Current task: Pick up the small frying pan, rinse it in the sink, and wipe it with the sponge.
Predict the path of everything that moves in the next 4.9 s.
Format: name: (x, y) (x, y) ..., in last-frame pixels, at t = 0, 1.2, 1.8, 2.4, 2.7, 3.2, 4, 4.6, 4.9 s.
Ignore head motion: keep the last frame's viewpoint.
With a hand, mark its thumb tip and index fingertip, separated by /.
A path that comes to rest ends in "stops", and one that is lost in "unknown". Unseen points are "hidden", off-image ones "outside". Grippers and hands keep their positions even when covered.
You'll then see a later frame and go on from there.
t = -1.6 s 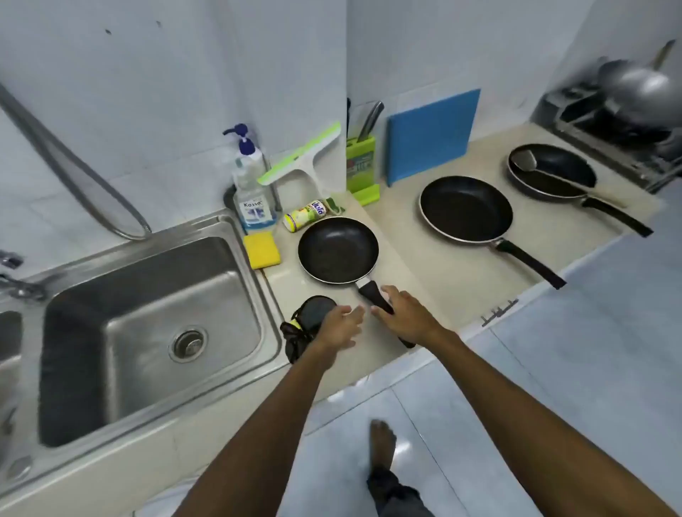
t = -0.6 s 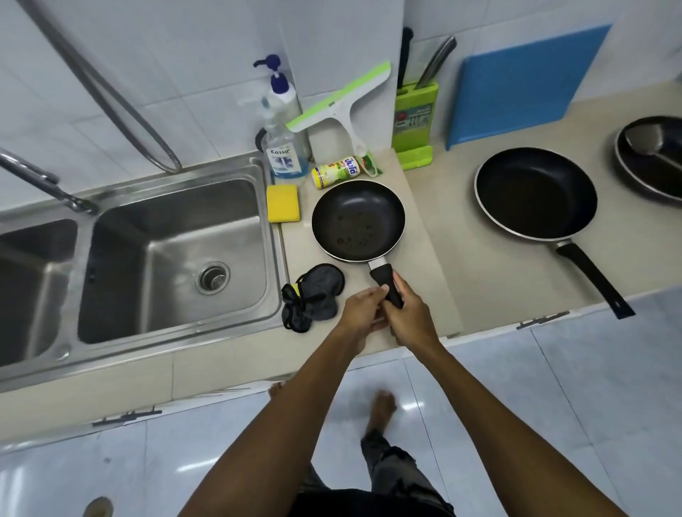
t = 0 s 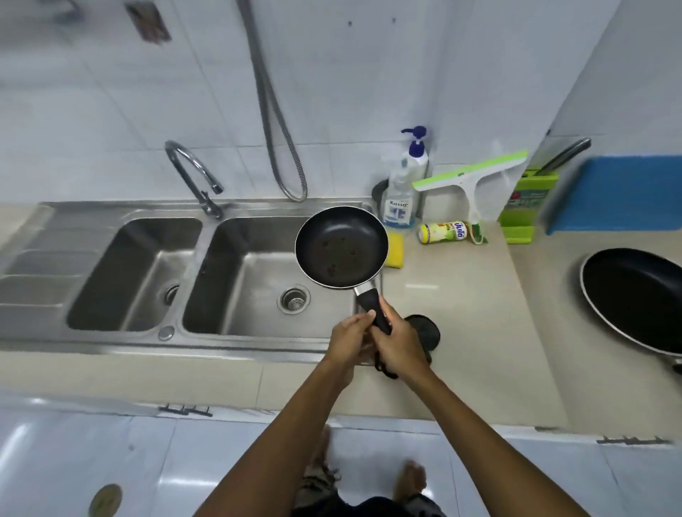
small black frying pan: (342, 247) (254, 223) (246, 227) (252, 227) (251, 228) (254, 233) (246, 235) (262, 233) (263, 232)
chrome faucet lever: (214, 210) (206, 198) (208, 213) (208, 213) (208, 213) (206, 211) (206, 203) stops
left hand: (375, 315)/(382, 323) (213, 210)/(200, 189) (208, 258)/(202, 234) (227, 253)/(203, 234) (216, 258)/(202, 232) (210, 231)/(196, 201) (276, 273)/(281, 286) (279, 278)/(288, 286) (273, 274)/(280, 287)
right hand: (371, 323)/(380, 292) (277, 277)/(283, 257) (273, 279)/(278, 259) (277, 281)/(282, 262) (277, 281)/(282, 263) (280, 285)/(286, 267) (277, 289)/(275, 274) (364, 239)/(379, 233) (367, 245)/(383, 229)

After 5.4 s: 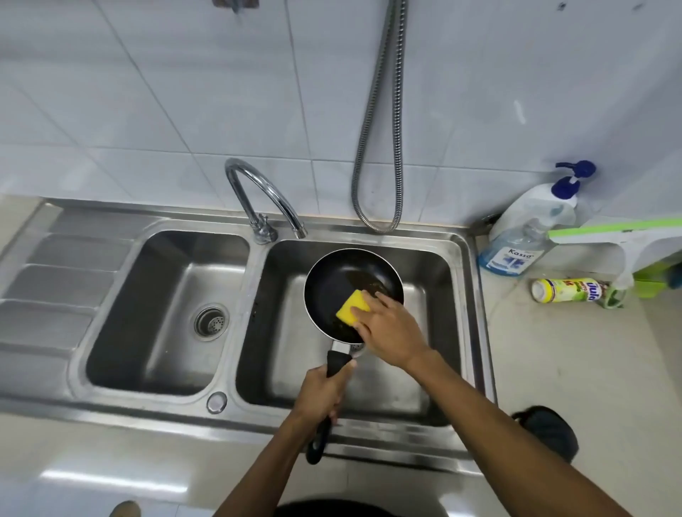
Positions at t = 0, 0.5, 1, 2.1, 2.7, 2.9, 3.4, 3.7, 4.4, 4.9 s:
small black frying pan: (354, 295) (358, 291) (364, 295) (358, 292) (345, 294) (336, 292) (351, 301) (335, 297) (301, 297) (307, 299)
yellow sponge: (355, 308) (352, 306) (351, 312) (329, 287) (342, 280) (340, 307) (323, 331) (362, 289) (383, 290) (408, 285)
left hand: (355, 361)/(340, 386) (359, 360)/(342, 381) (361, 366)/(345, 387) (357, 364)/(343, 384) (346, 366)/(332, 386) (340, 362)/(328, 382) (348, 376)/(339, 395) (340, 368)/(326, 389) (317, 364)/(306, 393) (324, 366)/(313, 394)
right hand: (357, 325)/(357, 315) (354, 321)/(354, 305) (355, 325)/(354, 309) (321, 303)/(332, 285) (332, 299)/(345, 278) (344, 324)/(346, 308) (319, 357)/(320, 327) (345, 288)/(356, 301) (379, 284)/(387, 307) (398, 291)/(411, 278)

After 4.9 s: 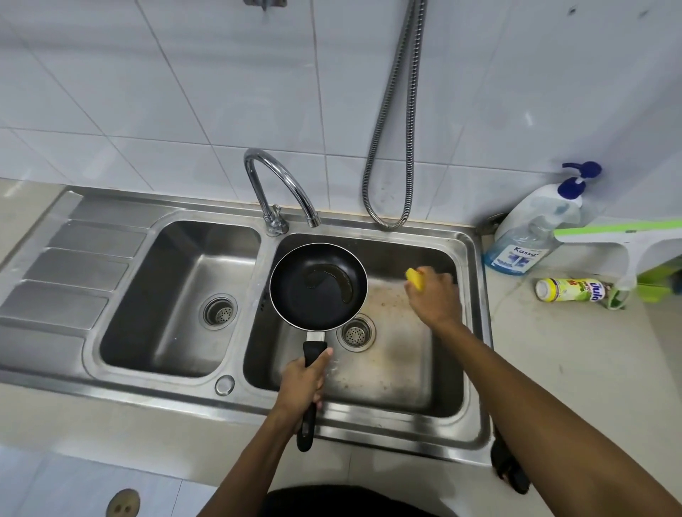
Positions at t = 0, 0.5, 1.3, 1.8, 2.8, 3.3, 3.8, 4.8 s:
small black frying pan: (319, 287) (344, 289) (340, 277) (350, 274) (345, 269) (322, 256) (345, 260) (334, 288)
yellow sponge: (416, 278) (499, 291) (503, 303) stops
chrome faucet lever: (276, 219) (276, 219) (276, 219) (276, 219) (276, 237) stops
left hand: (332, 351)/(321, 377) (355, 355)/(343, 375) (335, 324)/(365, 362) (304, 302)/(303, 329) (283, 289)/(281, 272) (312, 335)/(314, 333) (360, 329)/(370, 341) (354, 341)/(365, 354)
right hand: (406, 284)/(419, 272) (487, 294)/(514, 291) (350, 331)/(351, 349) (367, 336)/(357, 339) (377, 326)/(365, 324) (355, 313)/(345, 309) (378, 315)/(369, 306) (372, 344)/(365, 327)

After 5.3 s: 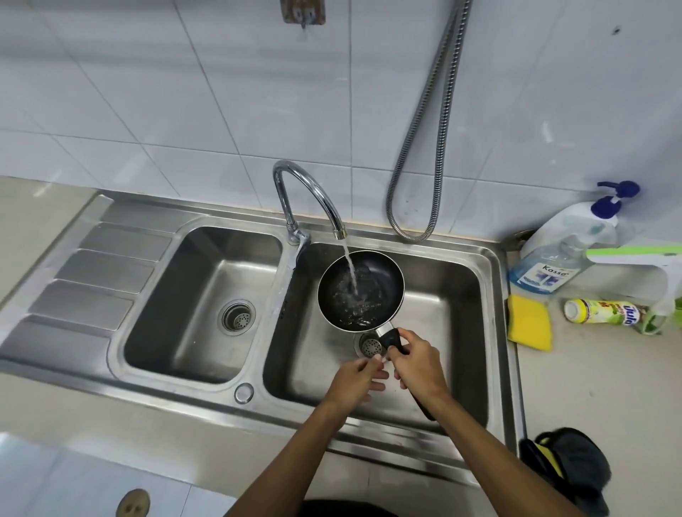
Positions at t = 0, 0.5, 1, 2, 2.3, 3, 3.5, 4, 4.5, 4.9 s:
small black frying pan: (361, 291) (356, 296) (386, 278) (395, 303) (397, 297) (389, 339) (422, 336) (426, 330) (427, 316) (401, 288)
dark grey and yellow cloth: (568, 469) (568, 469) (568, 469) (568, 469) (568, 469) (568, 469) (568, 469) (513, 438) (366, 331) (355, 296)
chrome faucet lever: (298, 246) (298, 246) (298, 246) (300, 228) stops
left hand: (378, 353)/(387, 364) (383, 350)/(395, 355) (370, 339)/(379, 343) (310, 253)/(307, 237) (359, 334)/(362, 329) (430, 396)/(443, 403) (424, 397)/(432, 396) (395, 382)/(421, 400) (376, 375)/(389, 406) (377, 367)/(373, 370)
right hand: (395, 350)/(387, 333) (388, 354)/(388, 328) (415, 350)/(418, 316) (423, 368)/(424, 335) (444, 379)/(435, 337) (433, 397)/(435, 386) (502, 441)/(513, 419) (510, 449)/(513, 415) (358, 318)/(366, 290) (360, 311)/(359, 285)

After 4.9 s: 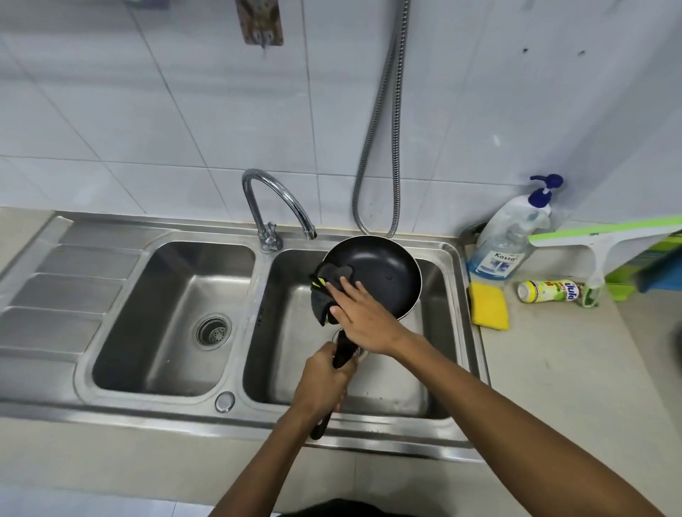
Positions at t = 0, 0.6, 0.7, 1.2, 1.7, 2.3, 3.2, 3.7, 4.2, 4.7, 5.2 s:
small black frying pan: (371, 280) (375, 281) (387, 282) (383, 283) (379, 281) (383, 290) (384, 302) (393, 306) (409, 299) (367, 275) (371, 307)
dark grey and yellow cloth: (329, 293) (341, 302) (346, 283) (346, 286) (342, 296) (342, 282) (363, 287) (403, 291) (401, 249) (383, 293) (412, 266)
left hand: (355, 356)/(352, 359) (351, 355)/(346, 360) (358, 354)/(355, 359) (357, 347)/(351, 346) (357, 352)/(354, 356) (349, 360)/(343, 360) (366, 362)/(367, 374) (375, 369)/(374, 332) (380, 367)/(387, 337) (366, 334)/(371, 324) (355, 362)/(343, 349)
right hand: (335, 305)/(332, 282) (350, 306)/(343, 298) (351, 291)/(348, 275) (343, 292)/(341, 274) (343, 303)/(340, 286) (351, 285)/(349, 294) (356, 309)/(347, 282) (410, 299)/(407, 283) (408, 248)/(398, 249) (374, 319)/(367, 286) (427, 255)/(415, 240)

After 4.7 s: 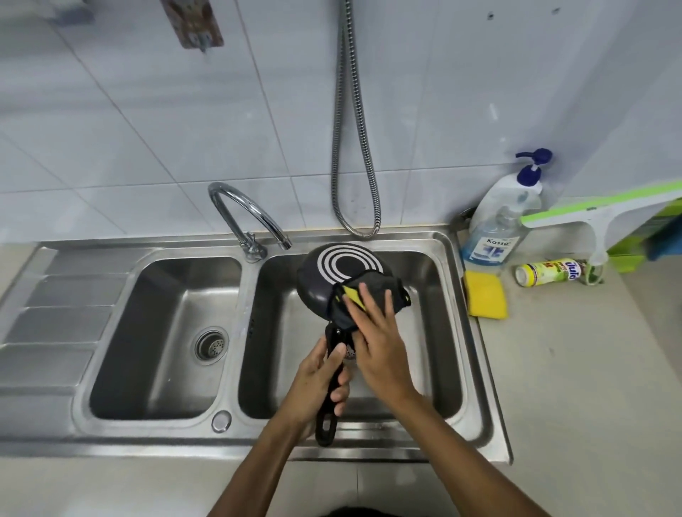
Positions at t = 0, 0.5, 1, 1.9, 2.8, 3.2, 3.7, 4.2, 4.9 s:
small black frying pan: (345, 282) (357, 313) (359, 289) (364, 304) (413, 310) (496, 324) (644, 341) (638, 353) (626, 351)
dark grey and yellow cloth: (368, 297) (399, 263) (346, 296) (461, 357) (489, 427) (555, 439) stops
left hand: (349, 346)/(355, 334) (343, 374)/(331, 360) (339, 376)/(332, 359) (354, 384)/(350, 376) (431, 391)/(419, 385) (533, 405)/(525, 403) (674, 449)/(675, 434) outside/(666, 437) (666, 461)/(641, 435)
right hand: (359, 327)/(348, 293) (411, 252)/(398, 236) (344, 304)/(334, 287) (465, 349)/(452, 335) (490, 395)/(491, 367) (546, 451)/(531, 402) (680, 484)/(658, 430) outside/(667, 445) (673, 498)/(656, 448)

